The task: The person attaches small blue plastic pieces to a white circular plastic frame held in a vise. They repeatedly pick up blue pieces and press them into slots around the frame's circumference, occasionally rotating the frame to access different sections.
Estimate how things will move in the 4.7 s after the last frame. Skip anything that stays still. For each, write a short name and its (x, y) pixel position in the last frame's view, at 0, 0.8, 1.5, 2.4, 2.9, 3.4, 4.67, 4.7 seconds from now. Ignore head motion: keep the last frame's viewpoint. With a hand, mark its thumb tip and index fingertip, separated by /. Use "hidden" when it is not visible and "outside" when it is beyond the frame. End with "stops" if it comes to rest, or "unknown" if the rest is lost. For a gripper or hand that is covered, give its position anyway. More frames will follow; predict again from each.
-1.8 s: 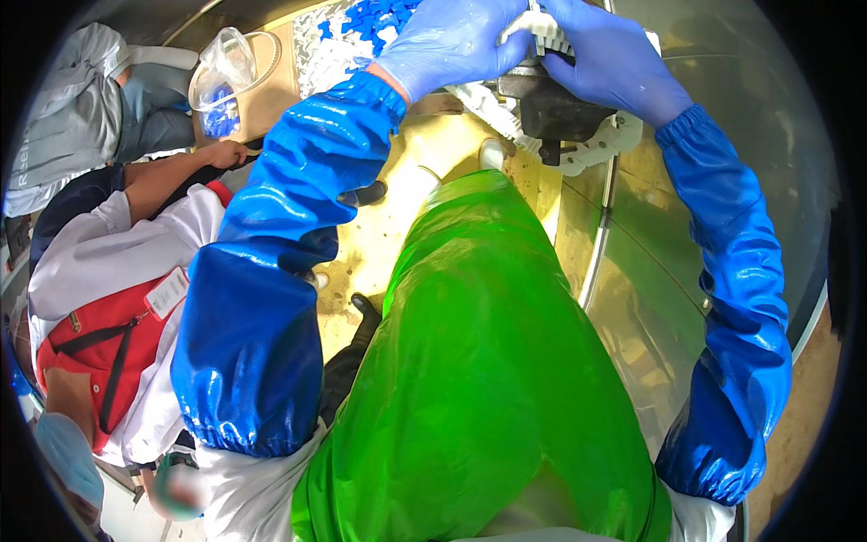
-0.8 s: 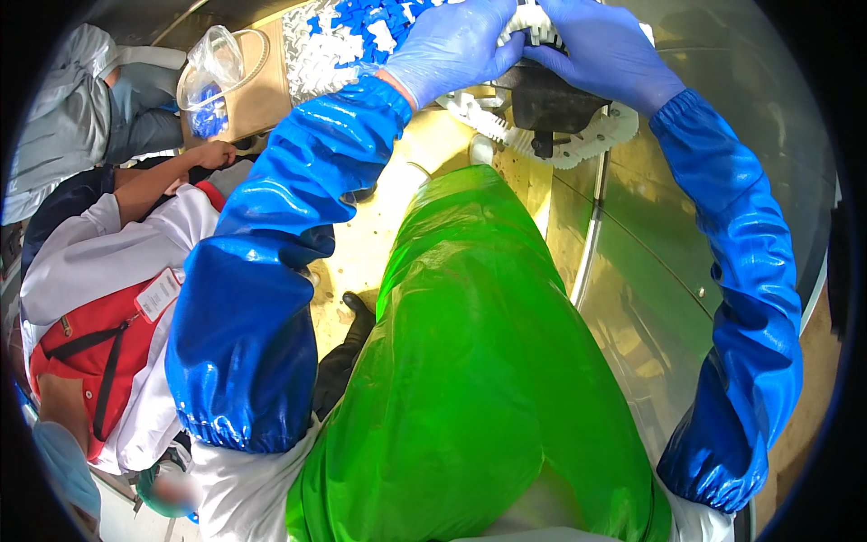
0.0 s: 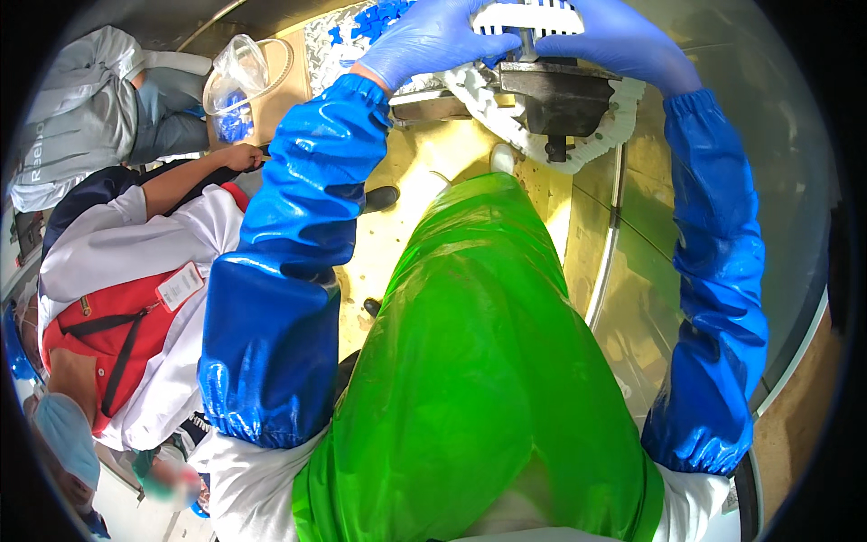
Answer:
white ribbed plastic chain loop: (542, 81) (634, 118) (636, 104) (625, 92) (611, 98) (614, 95) (614, 113) (614, 113)
left hand: (516, 44)/(510, 16) (651, 98)/(649, 55) (639, 60)/(630, 23) (624, 49)/(606, 14) (637, 54)/(607, 27) (637, 57)/(619, 24) (648, 83)/(644, 63) (650, 84)/(647, 63)
right hand: (543, 48)/(547, 7) (676, 115)/(676, 65) (666, 75)/(662, 29) (654, 62)/(642, 13) (652, 51)/(642, 20) (647, 59)/(646, 31) (640, 78)/(645, 45) (640, 78)/(646, 45)

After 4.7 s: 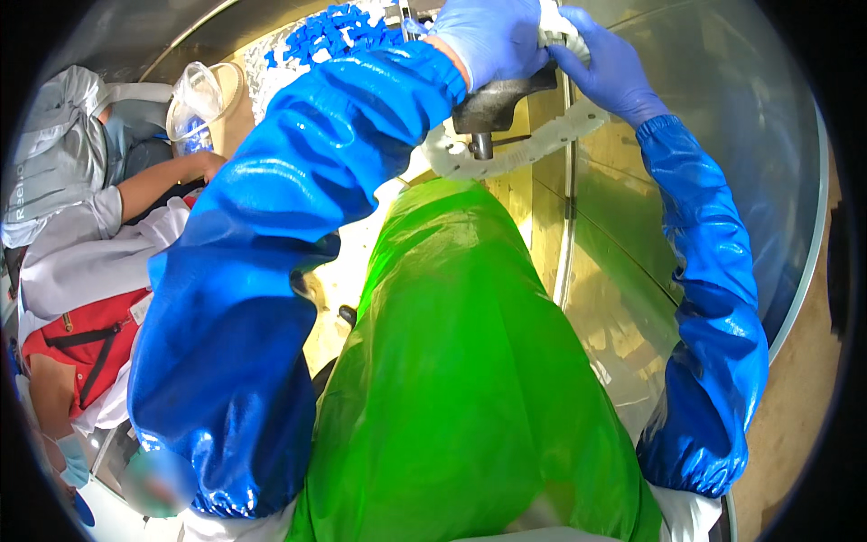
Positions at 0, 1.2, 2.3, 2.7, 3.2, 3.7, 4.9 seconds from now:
white ribbed plastic chain loop: (523, 92) (531, 83) (200, 328) (216, 324) (199, 314) (175, 289) (285, 348)
left hand: (556, 53)/(552, 32) (481, 92)/(484, 6) (146, 338)/(140, 289) (158, 318)/(157, 275) (170, 315)/(145, 273) (201, 292)/(134, 268) (292, 414)/(299, 387)
right hand: (550, 50)/(557, 14) (599, 100)/(564, 5) (135, 315)/(126, 260) (150, 309)/(145, 262) (202, 321)/(144, 259) (112, 283)/(74, 245) (260, 321)/(255, 305)

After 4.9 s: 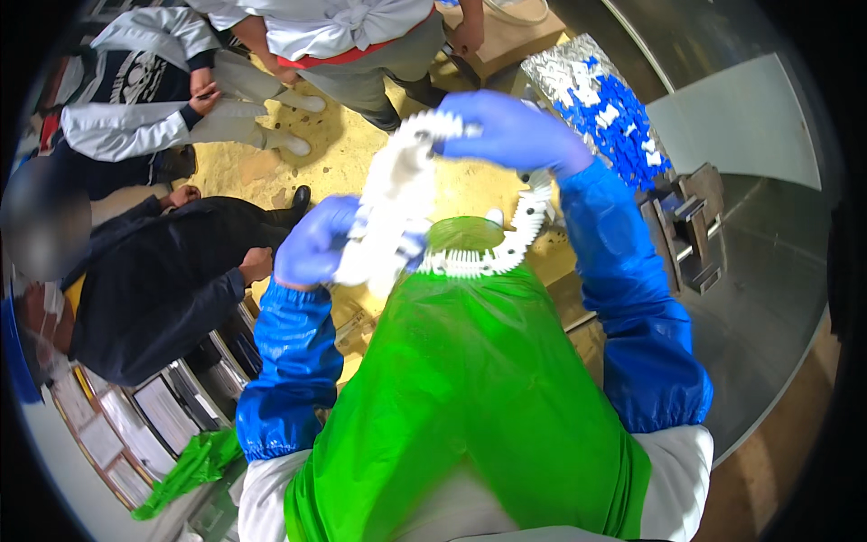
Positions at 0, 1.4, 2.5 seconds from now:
white ribbed plastic chain loop: (440, 203) (425, 133) (253, 149)
left hand: (369, 251)/(400, 240) (383, 185)/(372, 169) (315, 249)/(322, 237)
right hand: (439, 154)/(437, 137) (390, 50)/(384, 83) (177, 82)/(181, 111)

